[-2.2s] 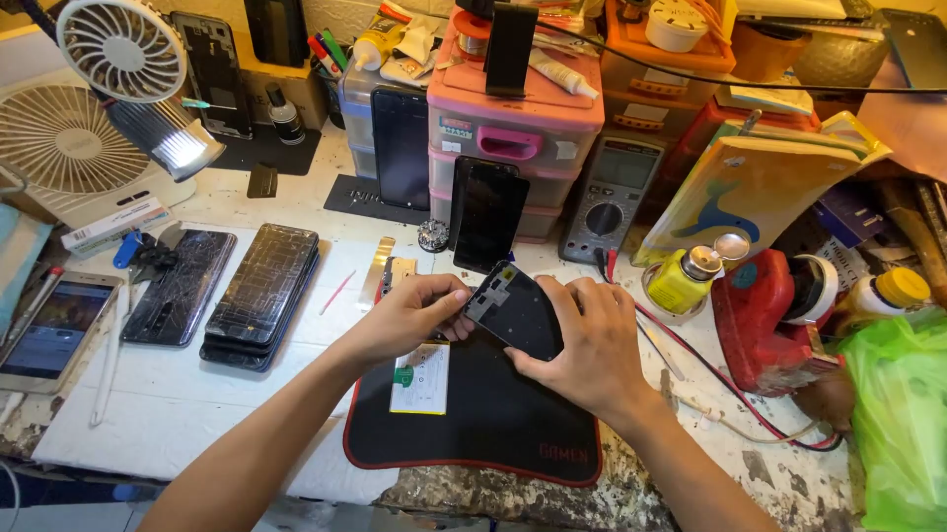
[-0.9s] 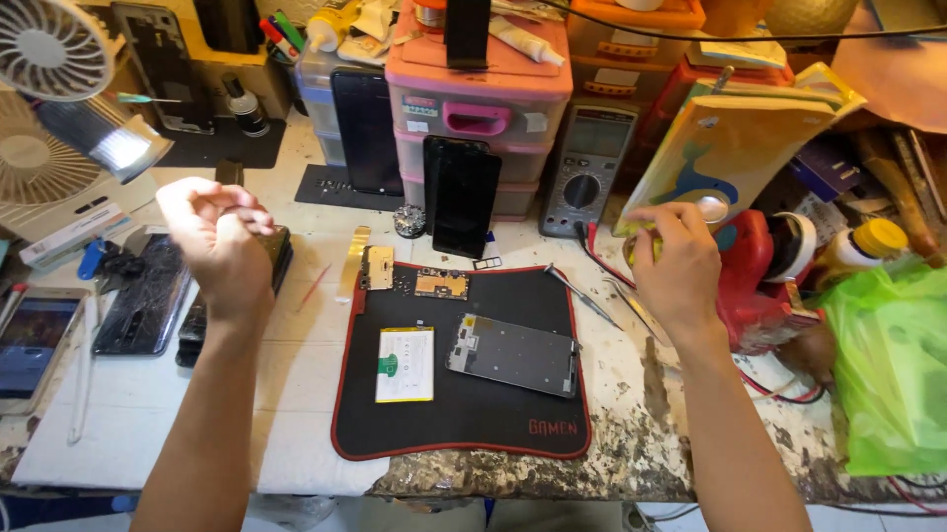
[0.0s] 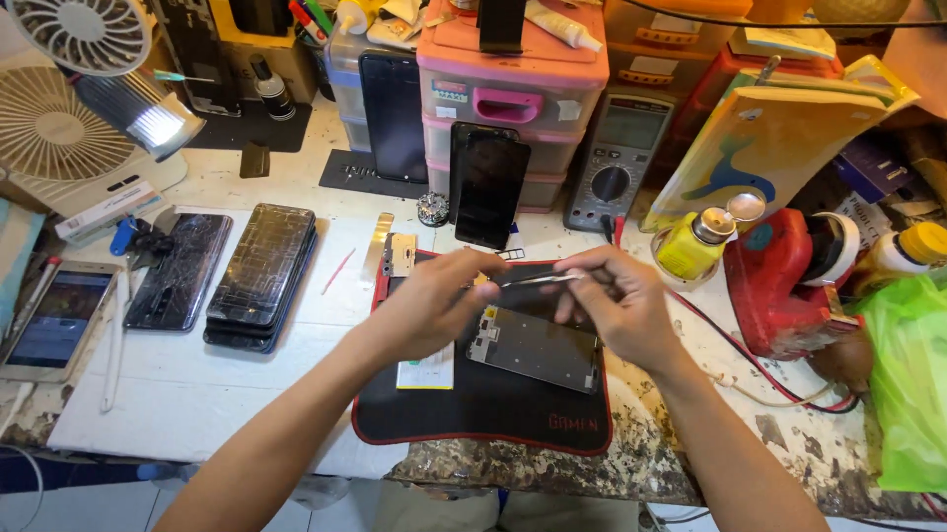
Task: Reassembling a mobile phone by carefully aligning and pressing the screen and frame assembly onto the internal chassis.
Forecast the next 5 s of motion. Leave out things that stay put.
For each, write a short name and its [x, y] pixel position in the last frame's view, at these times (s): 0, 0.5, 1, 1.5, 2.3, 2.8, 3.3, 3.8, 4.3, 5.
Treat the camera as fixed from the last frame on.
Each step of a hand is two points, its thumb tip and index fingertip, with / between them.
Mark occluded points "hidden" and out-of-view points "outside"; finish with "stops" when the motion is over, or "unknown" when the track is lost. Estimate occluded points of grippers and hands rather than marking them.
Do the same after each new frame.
phone screen assembly: [534, 349] [510, 342] [535, 357] [546, 375] [510, 363] stops
metal tweezers: [542, 279] [450, 297] hidden hidden [539, 323] [556, 283] [558, 281] [523, 289] [515, 287] hidden
left hand: [492, 281]/[509, 268] [455, 293]/[464, 291] [460, 300]/[466, 296] [520, 319]/[515, 298] [502, 368]/[486, 359] [530, 368]/[520, 346] [526, 364]/[515, 362] [521, 366]/[509, 366] stops
right hand: [574, 277]/[559, 266] [506, 373]/[509, 304] [499, 357]/[531, 293] [517, 300]/[499, 297] [533, 329]/[545, 352] [549, 296]/[541, 295] [547, 295]/[538, 296] [522, 289]/[513, 291] [513, 288]/[506, 287] [508, 286]/[502, 287]

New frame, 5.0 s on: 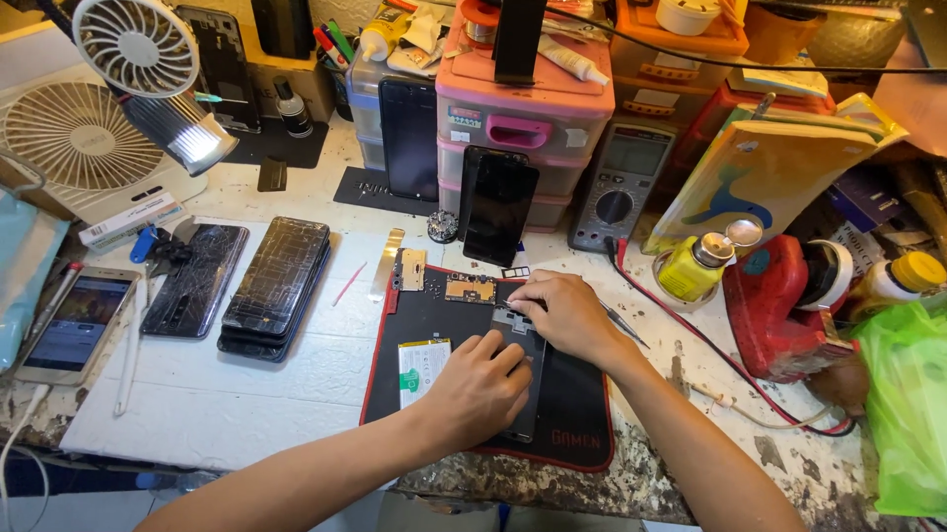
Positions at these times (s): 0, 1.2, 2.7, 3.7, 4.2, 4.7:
left hand: [524, 375]/[512, 384] [523, 379]/[514, 384] [524, 372]/[515, 375] [523, 371]/[516, 374] [524, 370]/[515, 375] [497, 344]/[492, 329]

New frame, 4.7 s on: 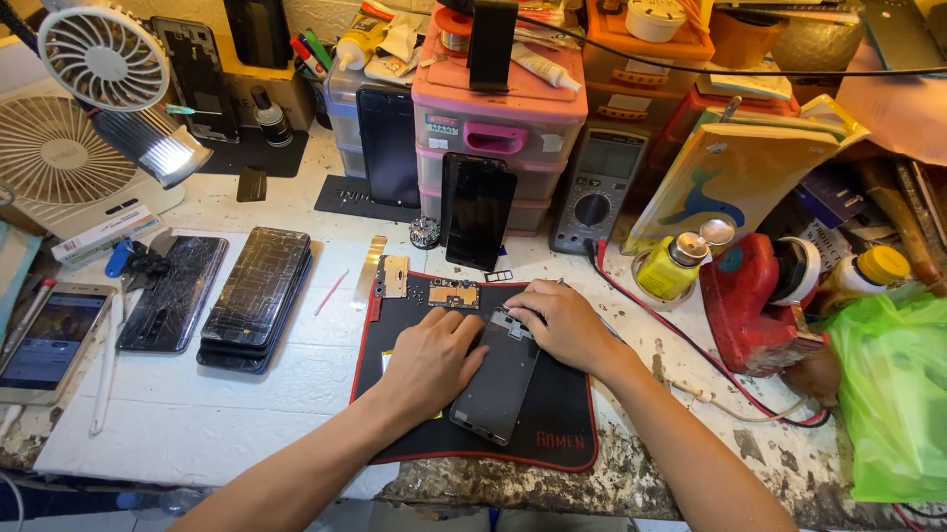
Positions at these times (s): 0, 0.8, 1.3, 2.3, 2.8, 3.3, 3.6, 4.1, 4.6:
left hand: [482, 349]/[477, 334] [484, 341]/[490, 340] stops
right hand: [513, 308]/[506, 308] [539, 309]/[528, 310] [531, 306]/[524, 310] stops

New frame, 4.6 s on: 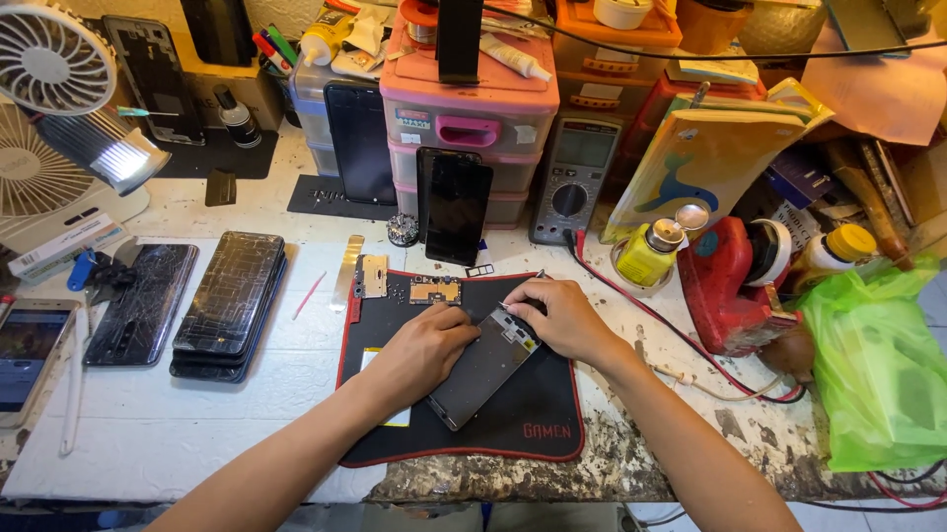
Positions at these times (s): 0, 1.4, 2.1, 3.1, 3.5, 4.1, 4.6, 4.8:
left hand: [467, 337]/[476, 340] [471, 338]/[480, 338] [467, 337]/[477, 336] [468, 342]/[477, 343] [468, 341]/[479, 341] [467, 340]/[478, 343] [470, 340]/[478, 341] [470, 321]/[482, 313]

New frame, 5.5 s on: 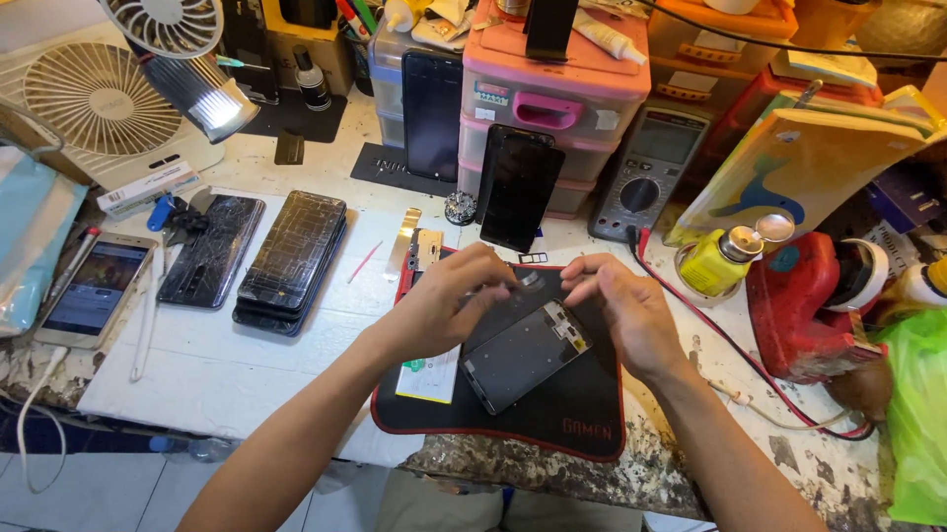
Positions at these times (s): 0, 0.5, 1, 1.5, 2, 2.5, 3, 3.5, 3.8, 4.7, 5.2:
phone screen assembly: [524, 358] [533, 344] [552, 353] stops
metal tweezers: [502, 263] [458, 249] [494, 335] [498, 333] [504, 323] hidden hidden hidden [523, 298] hidden hidden
left hand: [505, 288]/[519, 285] [463, 255]/[469, 252] [495, 342]/[486, 346] [497, 337]/[483, 347] [504, 327]/[490, 336] [515, 310]/[504, 318] [517, 306]/[510, 312] [521, 307]/[514, 314] [521, 295]/[515, 298] [527, 297]/[522, 295] [534, 301]/[532, 299]
right hand: [602, 269]/[567, 299] [514, 380]/[513, 330] [532, 377]/[537, 325] [535, 379]/[543, 333] [536, 378]/[542, 335] [537, 378]/[542, 333] [537, 379]/[544, 333] [538, 381]/[544, 337] [544, 384]/[545, 335] stops

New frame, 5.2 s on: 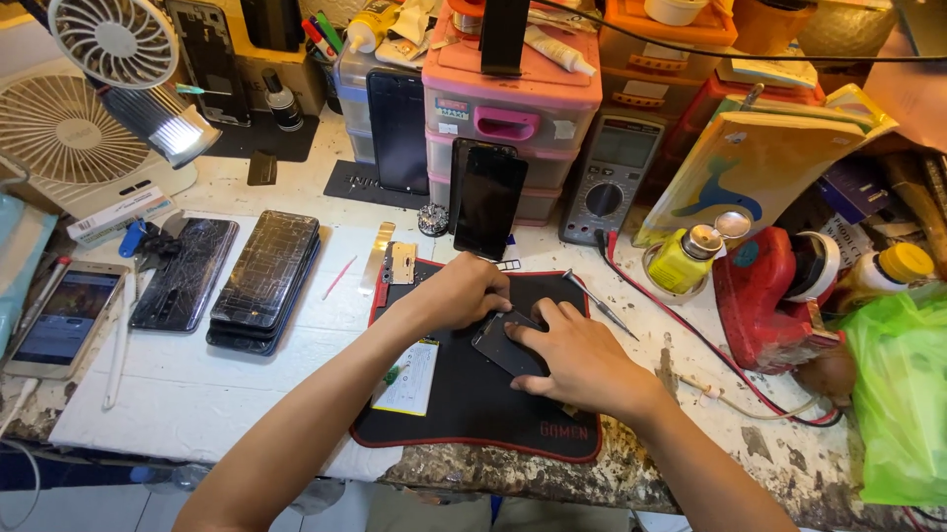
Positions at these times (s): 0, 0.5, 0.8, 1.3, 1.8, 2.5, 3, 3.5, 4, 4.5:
phone screen assembly: [524, 358] [524, 354] [522, 354] [524, 355] [526, 355] [510, 322] [450, 280] [462, 310] [491, 359] [494, 362]
metal tweezers: hidden hidden [430, 346] [438, 362] [444, 369] hidden hidden hidden hidden hidden
left hand: [507, 304]/[505, 302] [492, 303]/[483, 306] [478, 338]/[474, 348] [472, 340]/[470, 359] [470, 330]/[477, 354] [500, 277]/[505, 301] [429, 239]/[433, 264] [446, 265]/[446, 289] [498, 317]/[495, 339] [501, 311]/[505, 323]
right hand: [519, 387]/[519, 339] [519, 385]/[519, 337] [519, 386]/[518, 337] [518, 387]/[518, 339] [516, 382]/[514, 330] [554, 323]/[560, 351] [541, 334]/[567, 287] [522, 337]/[527, 295] [588, 276]/[586, 272] [549, 332]/[553, 325]

